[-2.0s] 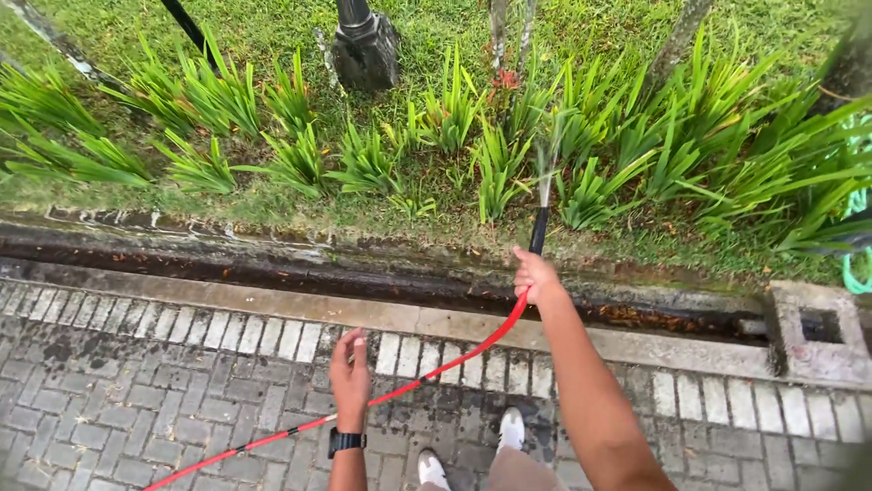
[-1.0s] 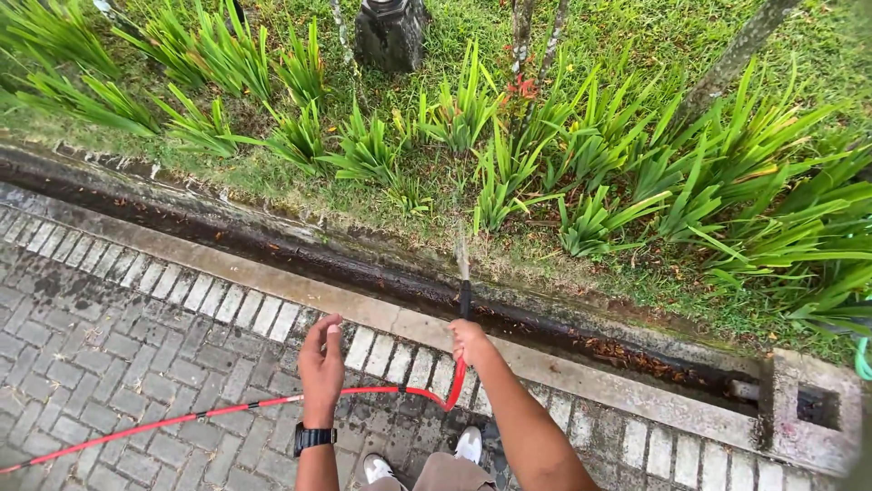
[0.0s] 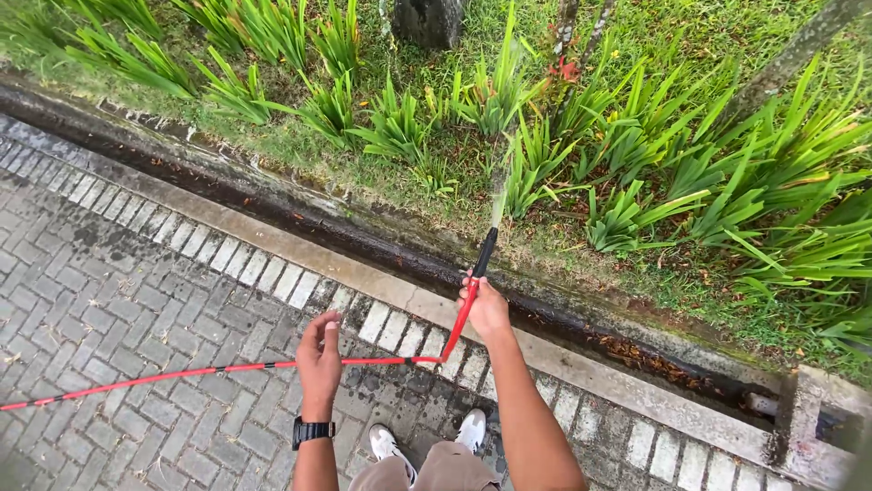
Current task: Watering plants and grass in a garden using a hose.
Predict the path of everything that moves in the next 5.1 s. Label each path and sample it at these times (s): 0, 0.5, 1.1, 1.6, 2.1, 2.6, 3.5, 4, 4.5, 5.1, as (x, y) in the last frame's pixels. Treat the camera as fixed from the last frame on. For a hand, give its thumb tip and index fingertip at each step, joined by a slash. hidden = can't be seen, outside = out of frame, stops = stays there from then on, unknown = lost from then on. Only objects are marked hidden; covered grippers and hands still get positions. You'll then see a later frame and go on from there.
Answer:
red garden hose with black nozzle: (485, 254) (498, 242) (479, 246) (457, 274) (443, 315) (506, 367) (619, 432) (681, 472) outside outside
left hand: (331, 325)/(335, 315) (324, 331)/(328, 321) (313, 334)/(317, 324) (259, 326)/(265, 315) (237, 332)/(245, 322) (303, 348)/(311, 337) (485, 436)/(487, 414) (516, 473)/(516, 445) outside outside
right hand: (483, 276)/(470, 274) (490, 261)/(468, 253) (480, 264)/(466, 270) (456, 289)/(443, 297) (437, 330)/(422, 335) (490, 387)/(480, 387) (605, 453)/(592, 452) outside/(646, 486) outside outside

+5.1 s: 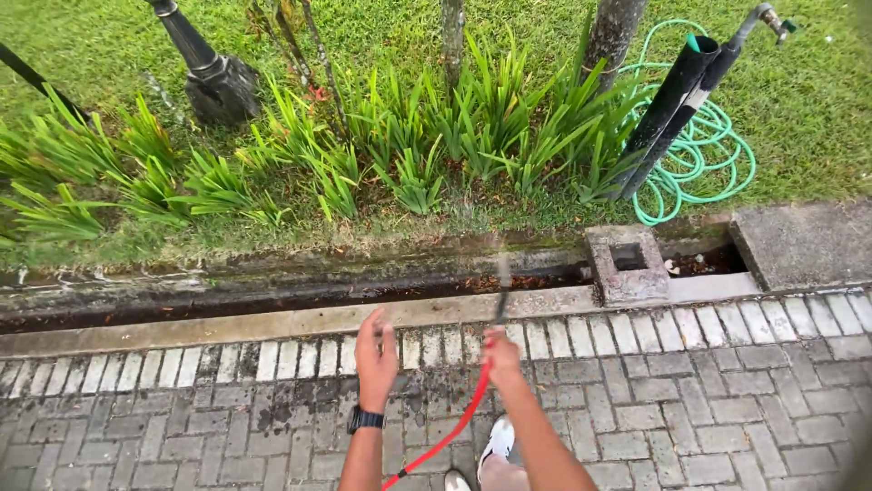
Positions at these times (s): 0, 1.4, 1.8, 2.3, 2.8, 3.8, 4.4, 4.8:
red garden hose with black nozzle: (500, 308) (499, 348) (472, 337) (550, 289) (709, 248) (716, 250) (777, 284) (841, 303)
left hand: (389, 328)/(381, 310) (473, 378)/(458, 367) (437, 398)/(424, 386) (473, 351)/(462, 336) (636, 288)/(622, 276) (692, 291)/(678, 277) (764, 330)/(745, 315) (849, 349)/(832, 333)
right hand: (494, 331)/(488, 333) (512, 362)/(509, 371) (481, 354)/(476, 368) (556, 305)/(544, 314) (713, 257)/(706, 262) (714, 265)/(710, 272) (786, 304)/(779, 313) (854, 323)/(842, 334)

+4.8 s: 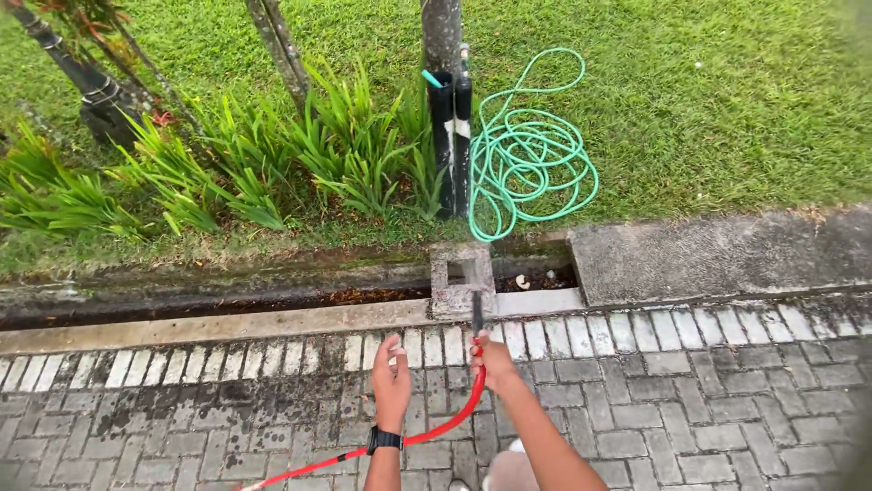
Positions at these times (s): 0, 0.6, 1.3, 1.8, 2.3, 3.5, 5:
red garden hose with black nozzle: (477, 312) (523, 303) (465, 296) (486, 244) (528, 234) (649, 141) (682, 27)
left hand: (401, 351)/(396, 337) (491, 344)/(480, 330) (440, 355)/(429, 344) (434, 338)/(422, 327) (473, 321)/(459, 315) (659, 191)/(631, 192) (766, 39)/(749, 53)
right hand: (484, 331)/(473, 340) (530, 322)/(522, 333) (470, 314)/(462, 326) (493, 262)/(480, 271) (537, 246)/(526, 255) (657, 149)/(655, 156) (687, 30)/(696, 33)

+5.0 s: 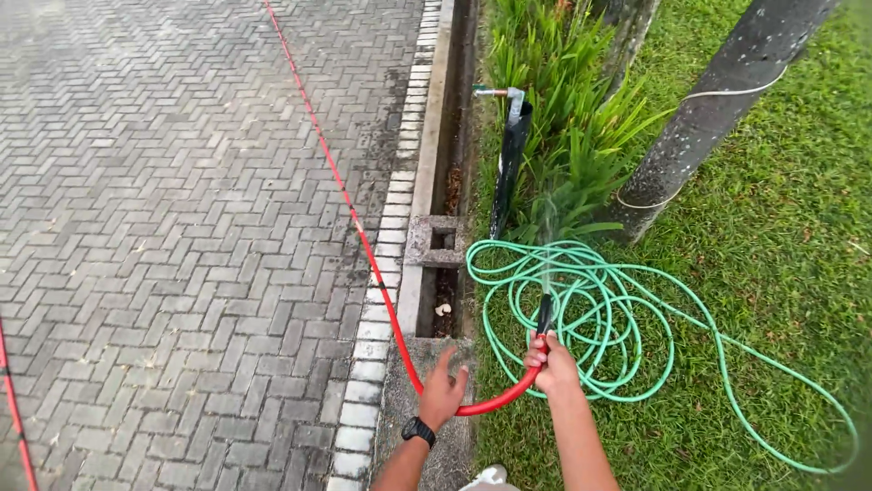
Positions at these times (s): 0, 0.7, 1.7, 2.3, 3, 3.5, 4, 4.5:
red garden hose with black nozzle: (544, 315) (656, 423) (736, 398) outside outside outside outside hidden
left hand: (464, 368)/(454, 347) outside/(547, 490) outside/(656, 483) outside outside outside outside unknown
right hand: (548, 331)/(532, 333) (666, 445)/(643, 451) (744, 415)/(729, 427) outside outside outside outside unknown

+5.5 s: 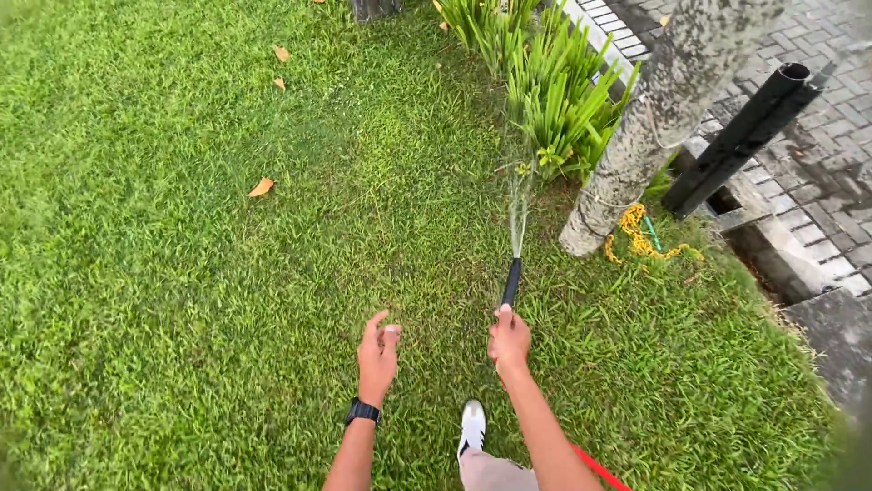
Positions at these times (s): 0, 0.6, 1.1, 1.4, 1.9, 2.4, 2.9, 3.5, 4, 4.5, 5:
red garden hose with black nozzle: (511, 282) (409, 236) (311, 158) (292, 156) (302, 102) (393, 102) (423, 121) (424, 110) (440, 92) (437, 72) (440, 72)
left hand: (390, 329)/(386, 312) (337, 260)/(336, 251) (238, 224)/(239, 217) (217, 203)/(219, 196) (220, 144)/(223, 140) (276, 84)/(282, 79) (339, 68)/(348, 66) (365, 61)/(375, 62) (418, 94)/(420, 106) (421, 80)/(419, 94) (409, 48)/(406, 62)
right hand: (507, 306)/(496, 314) (409, 254)/(406, 262) (311, 176)/(307, 184) (292, 170)/(289, 180) (297, 120)/(294, 127) (384, 114)/(377, 121) (406, 130)/(402, 133) (410, 118)/(403, 125) (421, 110)/(421, 113) (446, 221)/(442, 227) (466, 211)/(460, 201)

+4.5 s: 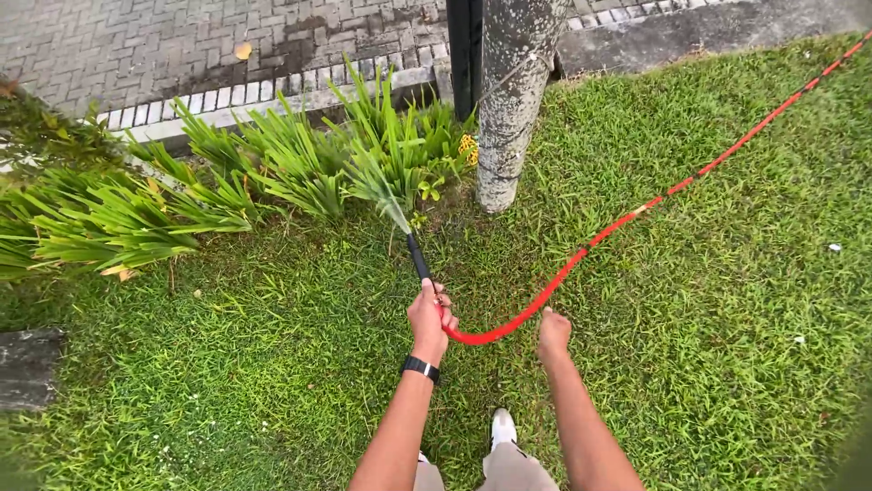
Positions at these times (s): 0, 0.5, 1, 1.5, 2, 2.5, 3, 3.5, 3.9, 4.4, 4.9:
red garden hose with black nozzle: (418, 258) (368, 264) (315, 288) (208, 384) outside outside outside outside outside outside outside
left hand: (424, 282)/(440, 291) (361, 289)/(379, 299) (303, 308)/(321, 311) (189, 419)/(207, 427) outside outside outside outside outside outside outside
right hand: (547, 306)/(543, 315) (554, 277)/(539, 282) (522, 376)/(505, 380) outside outside outside outside outside outside outside outside

